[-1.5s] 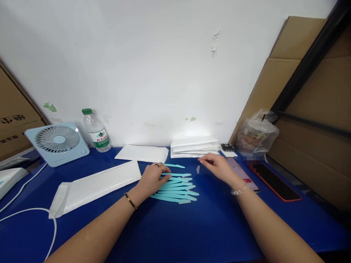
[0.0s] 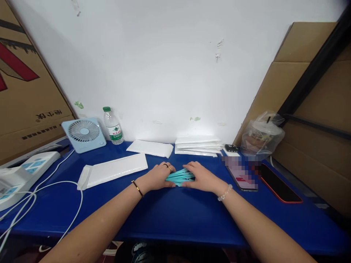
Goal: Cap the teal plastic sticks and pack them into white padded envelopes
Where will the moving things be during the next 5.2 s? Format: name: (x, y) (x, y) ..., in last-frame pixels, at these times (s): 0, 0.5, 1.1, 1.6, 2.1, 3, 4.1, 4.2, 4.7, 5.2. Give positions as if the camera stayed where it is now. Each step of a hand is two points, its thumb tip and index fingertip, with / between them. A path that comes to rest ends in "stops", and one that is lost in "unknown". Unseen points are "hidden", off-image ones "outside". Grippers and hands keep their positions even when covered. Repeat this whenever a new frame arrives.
bunch of teal plastic sticks: (180, 177) (180, 185) (182, 181) (193, 184) (204, 166) (207, 161) (198, 131) (197, 126) (181, 127) hidden
white padded envelope: (114, 170) (114, 170) (114, 170) (114, 170) (114, 171) (170, 155) (174, 153) (172, 152) (166, 153) (161, 156)
left hand: (174, 187)/(176, 174) (178, 191)/(178, 187) (195, 186)/(190, 190) (197, 211)/(196, 201) (132, 165)/(129, 158) unknown
right hand: (185, 183)/(183, 170) (190, 190)/(185, 185) (175, 176)/(166, 167) (189, 175)/(188, 185) (195, 163)/(194, 161) (195, 159)/(205, 164) (198, 118)/(194, 129) (196, 112)/(191, 123) (166, 125)/(168, 130) (157, 127)/(155, 117)

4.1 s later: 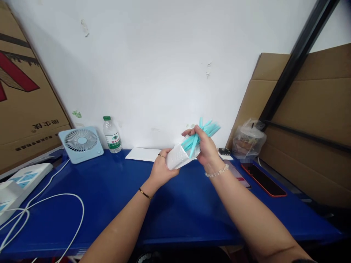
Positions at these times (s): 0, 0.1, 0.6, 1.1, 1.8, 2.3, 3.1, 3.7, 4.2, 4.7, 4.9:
bunch of teal plastic sticks: (197, 137) (197, 132) (182, 133) hidden hidden hidden hidden hidden hidden hidden hidden
white padded envelope: (177, 158) (175, 157) (168, 158) (164, 161) (159, 165) (162, 166) (188, 144) (192, 142) stops
white padded envelope: (146, 154) (146, 154) (146, 154) (146, 154) (146, 154) (146, 154) (148, 156) (156, 165) (165, 161) (157, 153) (144, 151)
left hand: (178, 167)/(173, 151) (178, 167)/(171, 151) (175, 165)/(168, 150) (166, 160)/(165, 148) (159, 163)/(172, 154) (160, 156)/(164, 152) (144, 156)/(142, 157) (140, 154)/(142, 156) (150, 141)/(143, 138) (145, 128)/(137, 125) (130, 122)/(124, 120)
right hand: (198, 125)/(195, 134) (197, 120)/(193, 130) (172, 131)/(172, 136) (166, 133)/(162, 125) (154, 151)/(147, 129) (161, 148)/(167, 149) (183, 145)/(183, 139) (178, 174)/(172, 170) (184, 188)/(183, 162) (182, 183)/(179, 165) (182, 182)/(179, 167)

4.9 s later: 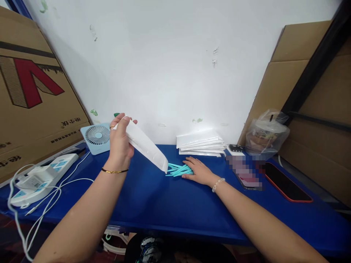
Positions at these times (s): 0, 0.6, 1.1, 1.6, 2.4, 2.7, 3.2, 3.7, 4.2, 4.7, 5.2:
white padded envelope: (144, 145) (131, 140) (129, 163) stops
bunch of teal plastic sticks: (179, 170) (174, 172) (185, 176) (187, 179) (186, 183) stops
left hand: (128, 117)/(124, 115) (140, 126)/(131, 114) (164, 170)/(164, 165) (160, 172)/(160, 172) (181, 164)/(180, 165) (180, 162)/(179, 161) (183, 175)/(181, 175) (180, 165)/(179, 164) (186, 177)/(184, 176) (181, 168)/(180, 164) (180, 166)/(178, 167)
right hand: (184, 176)/(183, 161) (183, 177)/(175, 168) (197, 164)/(191, 161) (197, 177)/(195, 176) (194, 166)/(196, 168) (200, 164)/(202, 166) (195, 171)/(196, 171) (201, 164)/(202, 165) (196, 177)/(199, 176) (197, 168)/(198, 167) (199, 166)/(202, 166)

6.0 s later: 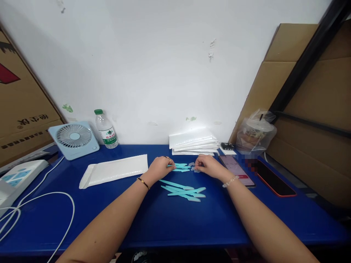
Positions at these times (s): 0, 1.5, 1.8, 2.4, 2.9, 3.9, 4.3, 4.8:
left hand: (175, 168)/(174, 168) (181, 181)/(177, 181) (178, 175)/(174, 175) (180, 187)/(178, 186) (172, 168)/(171, 168) (175, 165)/(173, 166) (175, 161)/(174, 168) (175, 162)/(175, 168)
right hand: (195, 168)/(197, 169) (197, 181)/(200, 184) (195, 173)/(196, 175) (196, 173)/(198, 175) (197, 164)/(197, 165) (195, 163)/(193, 162) (193, 160)/(193, 158) (193, 161)/(192, 159)

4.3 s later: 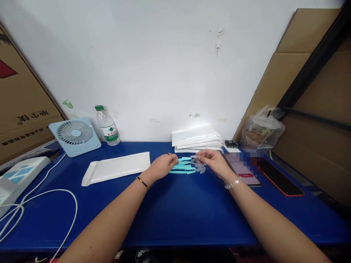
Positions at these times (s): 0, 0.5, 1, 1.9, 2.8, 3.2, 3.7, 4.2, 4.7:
left hand: (179, 159)/(177, 165) (178, 159)/(178, 166) (183, 173)/(181, 177) (178, 169)/(176, 171) (176, 168)/(175, 168) (176, 167)/(175, 167) (177, 169)/(177, 167) (174, 167)/(174, 168) (176, 162)/(175, 164)
right hand: (198, 157)/(196, 155) (197, 159)/(196, 156) (197, 167)/(195, 164) (201, 166)/(200, 168) (202, 169)/(202, 171) (200, 168)/(199, 169) (205, 163)/(203, 164) (206, 164)/(205, 165) (200, 162)/(200, 161)

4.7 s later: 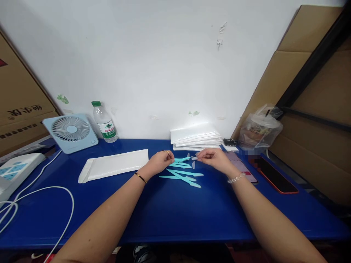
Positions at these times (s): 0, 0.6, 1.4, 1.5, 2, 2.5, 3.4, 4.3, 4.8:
left hand: (174, 160)/(173, 162) (178, 162)/(176, 164) (173, 167)/(173, 168) (174, 167)/(172, 169) (175, 164)/(173, 165) (176, 163)/(174, 164) (173, 164)/(172, 165) (176, 159)/(174, 162) (181, 171)/(179, 172)
right hand: (199, 160)/(199, 159) (196, 161)/(194, 163) (201, 166)/(197, 167) (202, 167)/(198, 167) (196, 159)/(196, 158) (196, 159)/(196, 158) (197, 159)/(196, 160) (192, 154)/(193, 159) (193, 159)/(191, 158)

